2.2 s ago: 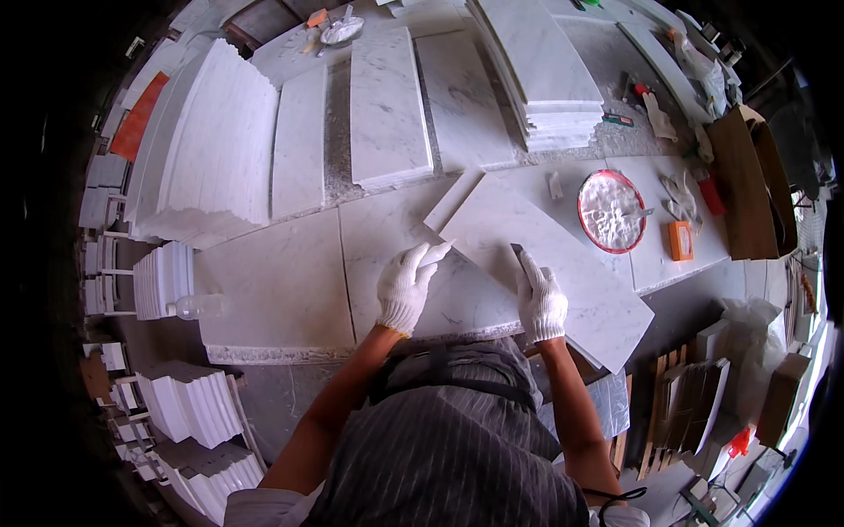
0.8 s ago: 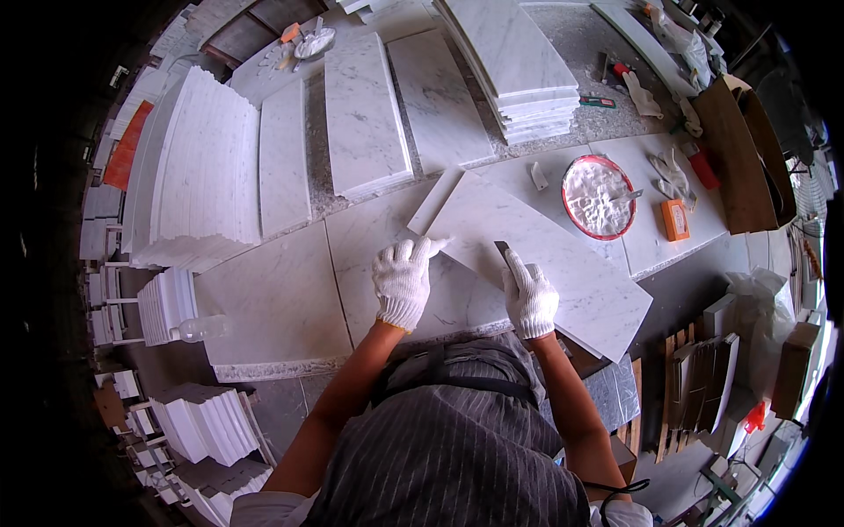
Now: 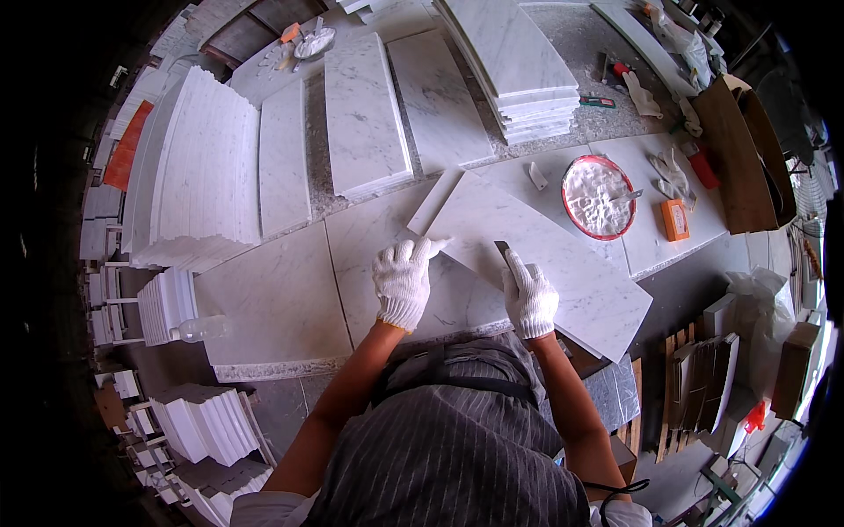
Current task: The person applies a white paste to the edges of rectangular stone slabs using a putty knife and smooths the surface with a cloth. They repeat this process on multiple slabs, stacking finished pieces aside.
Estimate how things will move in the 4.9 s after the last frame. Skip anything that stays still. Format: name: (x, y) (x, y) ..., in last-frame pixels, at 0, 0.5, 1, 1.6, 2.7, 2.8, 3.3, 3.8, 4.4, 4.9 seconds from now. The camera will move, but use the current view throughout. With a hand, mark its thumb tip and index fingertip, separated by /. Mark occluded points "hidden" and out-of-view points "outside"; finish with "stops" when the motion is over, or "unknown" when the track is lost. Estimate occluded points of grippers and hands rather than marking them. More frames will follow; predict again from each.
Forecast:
small white glue bottle: (425, 249) (425, 248) (425, 248) (426, 247) (364, 258) stops
flat metal putty blade: (506, 254) (507, 255) (507, 255) (508, 254) (511, 255) (511, 255) (492, 276) (482, 335) (484, 322) (502, 248)
left hand: (424, 258)/(425, 246) (424, 258)/(425, 244) (423, 258)/(427, 245) (426, 257)/(428, 240) (375, 264)/(358, 252) (376, 264)/(357, 251) (421, 304)/(401, 279) (453, 267)/(434, 224) (459, 239)/(450, 203) (470, 291)/(470, 268)
right hand: (510, 274)/(510, 253) (509, 273)/(510, 254) (509, 274)/(509, 253) (510, 273)/(510, 253) (510, 273)/(514, 252) (510, 273)/(514, 251) (494, 301)/(496, 283) (487, 342)/(487, 329) (499, 340)/(500, 327) (511, 273)/(510, 260)

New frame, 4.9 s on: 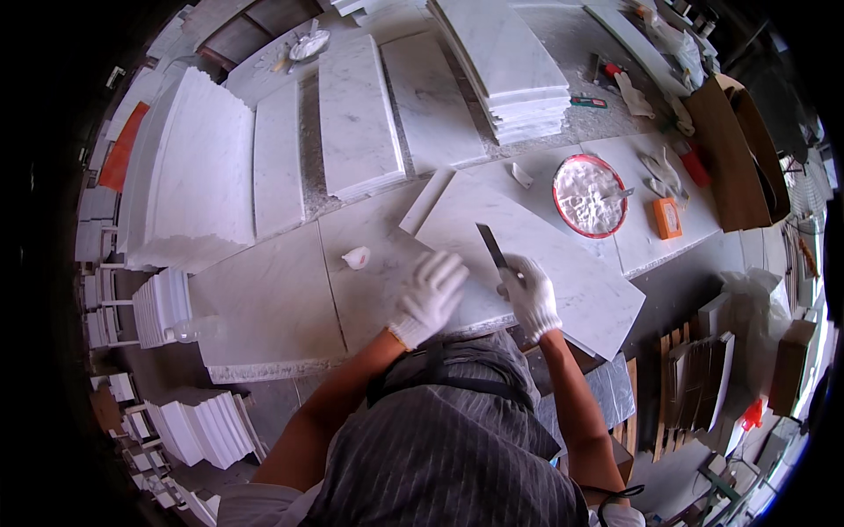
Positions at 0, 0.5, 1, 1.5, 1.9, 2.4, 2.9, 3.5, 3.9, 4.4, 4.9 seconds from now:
flat metal putty blade: (493, 246) (454, 224) (447, 223) (439, 249) (448, 230) (482, 313) (492, 311) (497, 306) (585, 236) (580, 225) (581, 225)
left hand: (462, 290)/(462, 267) (470, 314)/(474, 282) (468, 312)/(473, 278) (470, 316)/(472, 279) (472, 317)/(472, 281) (427, 328)/(428, 319) (469, 273)/(462, 236) (446, 304)/(445, 292) (456, 305)/(451, 301) stops
right hand: (503, 271)/(502, 259) (470, 245)/(465, 224) (468, 247)/(459, 224) (465, 256)/(454, 238) (479, 241)/(465, 224) (505, 326)/(496, 313) (513, 323)/(508, 319) (523, 319)/(518, 312) (597, 256)/(597, 247) (592, 237)/(593, 230) (595, 236)/(594, 230)

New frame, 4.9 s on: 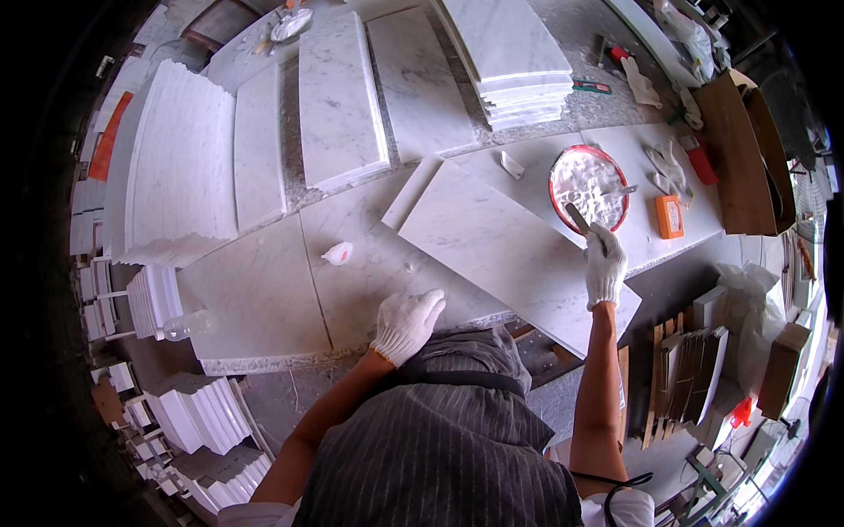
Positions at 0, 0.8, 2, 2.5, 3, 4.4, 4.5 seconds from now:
small white glue bottle: (339, 253) (339, 253) (336, 254) (343, 268) (346, 269) (396, 248) (398, 248)
flat metal putty blade: (578, 220) (462, 243) (461, 252) (446, 240) (446, 244) (481, 245) (482, 245)
left hand: (442, 304)/(436, 298) (424, 307)/(424, 300) (352, 255)/(339, 248) (361, 269)/(349, 262) (367, 272)/(355, 261) (397, 255)/(392, 235) (398, 255)/(395, 235)
right hand: (592, 234)/(591, 226) (482, 256)/(481, 244) (469, 272)/(468, 240) (456, 261)/(452, 238) (459, 261)/(449, 238) (488, 267)/(486, 248) (488, 266)/(486, 248)

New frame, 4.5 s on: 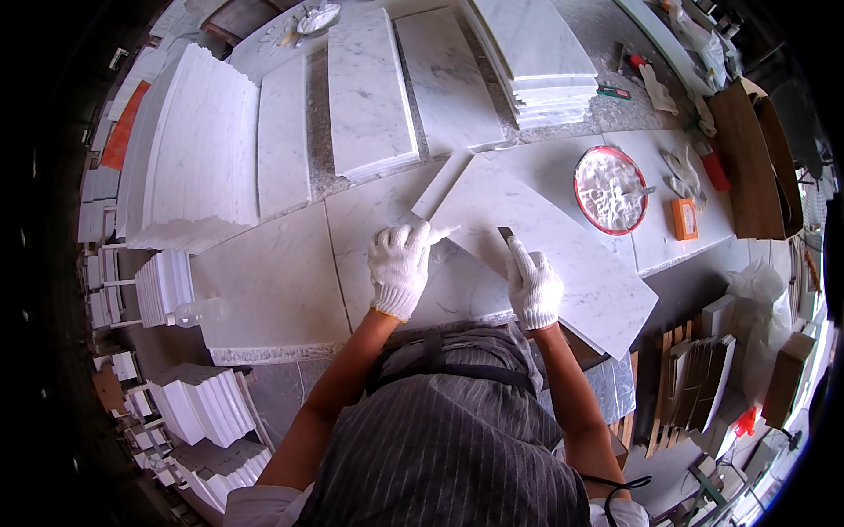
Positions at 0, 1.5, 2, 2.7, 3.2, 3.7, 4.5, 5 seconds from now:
small white glue bottle: (430, 236) (434, 234) (434, 233) (434, 234) (434, 234) (434, 234) (421, 236) (356, 239)
left hand: (426, 245)/(425, 225) (429, 244)/(431, 224) (428, 246)/(428, 229) (428, 246)/(429, 227) (430, 244)/(431, 225) (430, 248)/(431, 227) (420, 245)/(414, 226) (367, 236)/(356, 233)

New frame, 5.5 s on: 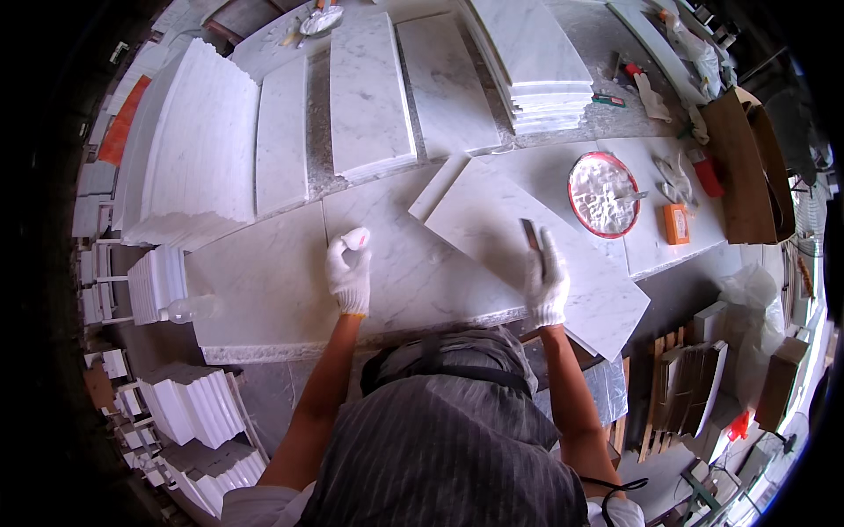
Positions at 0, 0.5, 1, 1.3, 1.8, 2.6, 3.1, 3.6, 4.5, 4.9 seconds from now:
flat metal putty blade: (531, 237) (589, 213) (588, 213) (568, 215) (481, 230) (539, 239) (555, 236) (472, 214) (452, 209) (449, 231)
left hand: (364, 252)/(345, 239) (372, 286)/(345, 272) (381, 287)/(358, 272) (393, 288)/(378, 273) (434, 292)/(427, 275) (461, 215)/(444, 178) (438, 218)/(424, 187) (485, 306)/(492, 272) (471, 302)/(483, 271) (472, 304)/(481, 270)
right hand: (537, 253)/(547, 230) (597, 219)/(593, 208) (593, 220)/(595, 208) (573, 230)/(571, 216) (490, 239)/(490, 220) (540, 260)/(534, 254) (557, 257)/(550, 254) (488, 232)/(485, 211) (478, 230)/(466, 208) (476, 237)/(464, 220)

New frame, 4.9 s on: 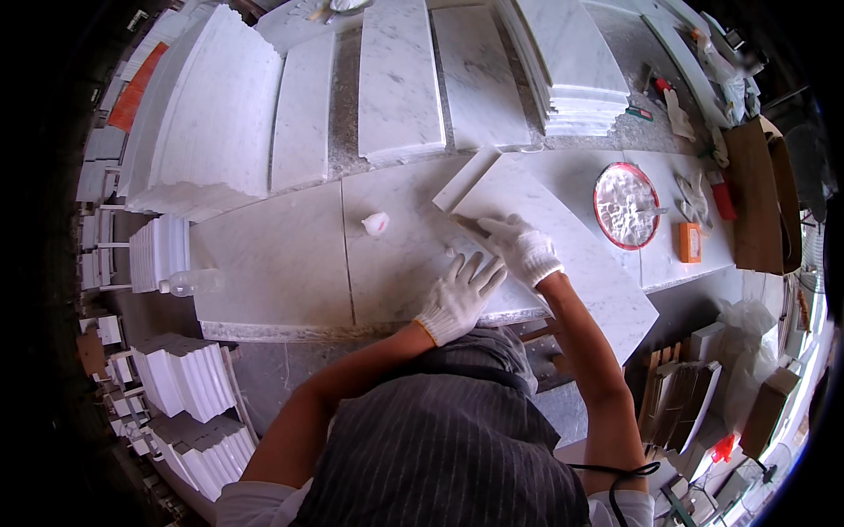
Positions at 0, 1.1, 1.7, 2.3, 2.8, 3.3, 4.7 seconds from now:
flat metal putty blade: (471, 225) (574, 260) (570, 262) (573, 274) (652, 252) (631, 224) (631, 224)
rectangular white marble slab: (559, 253) (559, 253) (559, 253) (559, 253) (559, 253) (559, 253) (560, 270)
left hand: (485, 301)/(498, 267) (497, 259)/(496, 224) (495, 252)/(488, 226) (520, 220)/(520, 184) (591, 336)/(607, 314) (496, 270)/(491, 218) (465, 209)/(455, 187)
right hand: (498, 234)/(487, 216) (579, 283)/(571, 280) (574, 283)/(567, 280) (577, 286)/(571, 287) (662, 270)/(663, 260) (639, 251)/(658, 233) (619, 345)/(615, 345)

